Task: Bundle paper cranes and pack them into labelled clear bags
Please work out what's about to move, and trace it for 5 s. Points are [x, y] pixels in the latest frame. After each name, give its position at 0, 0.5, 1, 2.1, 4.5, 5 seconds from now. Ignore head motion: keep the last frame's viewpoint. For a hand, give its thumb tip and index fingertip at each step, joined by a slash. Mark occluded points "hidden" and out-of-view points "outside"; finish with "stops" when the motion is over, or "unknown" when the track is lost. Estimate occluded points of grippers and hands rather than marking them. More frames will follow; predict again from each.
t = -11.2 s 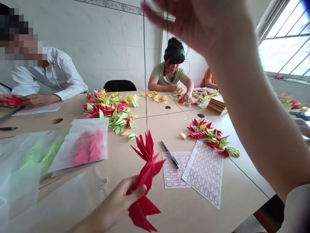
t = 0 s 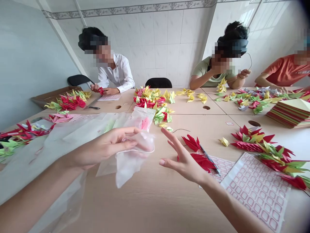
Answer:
labelled frosted plastic bag: [133, 155] [150, 158] [153, 152] [150, 150] [105, 143] [105, 143]
left hand: [137, 143]/[146, 136] [150, 158]/[159, 133] [155, 159]/[153, 136] [147, 154]/[143, 135] unknown
right hand: [160, 163]/[161, 132] [165, 140]/[166, 145] [166, 138]/[166, 125] [162, 146]/[158, 147] [129, 154]/[121, 150] [127, 156]/[121, 154]

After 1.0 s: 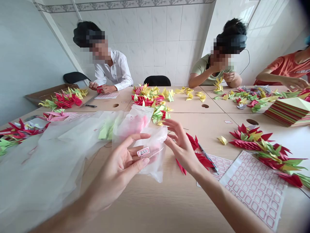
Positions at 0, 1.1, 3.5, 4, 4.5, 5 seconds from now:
labelled frosted plastic bag: [149, 153] [146, 150] [101, 143] stops
frosted plastic bag with large red label: hidden hidden hidden hidden [44, 114] [130, 169]
long labelled frosted plastic bag: hidden hidden hidden hidden outside [95, 140]
left hand: [152, 159]/[150, 135] [144, 153]/[140, 134] unknown
right hand: [164, 137]/[164, 123] [160, 145]/[155, 147] [126, 154]/[118, 149] [124, 155]/[118, 153] [123, 137]/[132, 120] [147, 152]/[149, 127]

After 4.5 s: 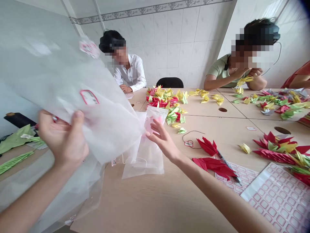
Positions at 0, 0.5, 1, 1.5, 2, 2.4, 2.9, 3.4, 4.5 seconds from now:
frosted plastic bag with large red label: [87, 110] [153, 166] [160, 168] [167, 169] [193, 153] [243, 173] [154, 150] [155, 159] hidden
long labelled frosted plastic bag: [44, 65] [124, 136] [124, 144] [131, 142] [138, 146] [140, 153] [125, 167] [107, 184] [155, 187]
left hand: [86, 111]/[82, 108] [139, 147]/[135, 138] [135, 142]/[141, 139] [141, 147]/[146, 139] [134, 152]/[124, 138] [132, 156]/[123, 143] unknown
right hand: [147, 135]/[152, 120] [170, 151]/[171, 127] [183, 147]/[176, 146] [179, 151]/[179, 152] [211, 127]/[210, 123] [205, 130]/[203, 135] [176, 131]/[177, 129] [157, 122]/[148, 125] [173, 151]/[165, 144]

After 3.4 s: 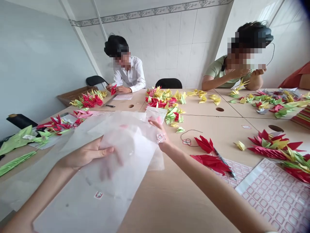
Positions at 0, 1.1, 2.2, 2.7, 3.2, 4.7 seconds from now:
long labelled frosted plastic bag: [109, 178] [154, 179] [150, 148] [132, 141] [138, 141] [138, 141]
labelled frosted plastic bag: hidden hidden [65, 177] [88, 170] [106, 165] [134, 133]
left hand: [110, 148]/[122, 133] [108, 142]/[128, 141] unknown
right hand: [155, 121]/[147, 124] [170, 146]/[162, 140] [156, 134]/[153, 132] [145, 138]/[148, 125] [136, 155]/[137, 134] [144, 141]/[143, 141]

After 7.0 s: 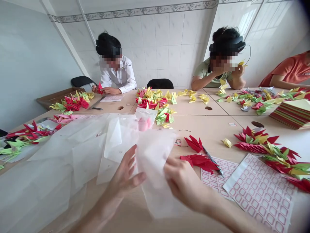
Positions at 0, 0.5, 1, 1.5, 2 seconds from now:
frosted plastic bag with two labels: [157, 168] [151, 178] [153, 177] [157, 176] [157, 177]
left hand: [139, 163]/[135, 144] [139, 159]/[132, 147] [146, 160]/[142, 150] [147, 162]/[139, 160] [148, 160]/[138, 149]
right hand: [166, 176]/[158, 183] [175, 164]/[172, 146] [176, 156]/[176, 154] [179, 152]/[181, 159] [179, 168]/[171, 166]

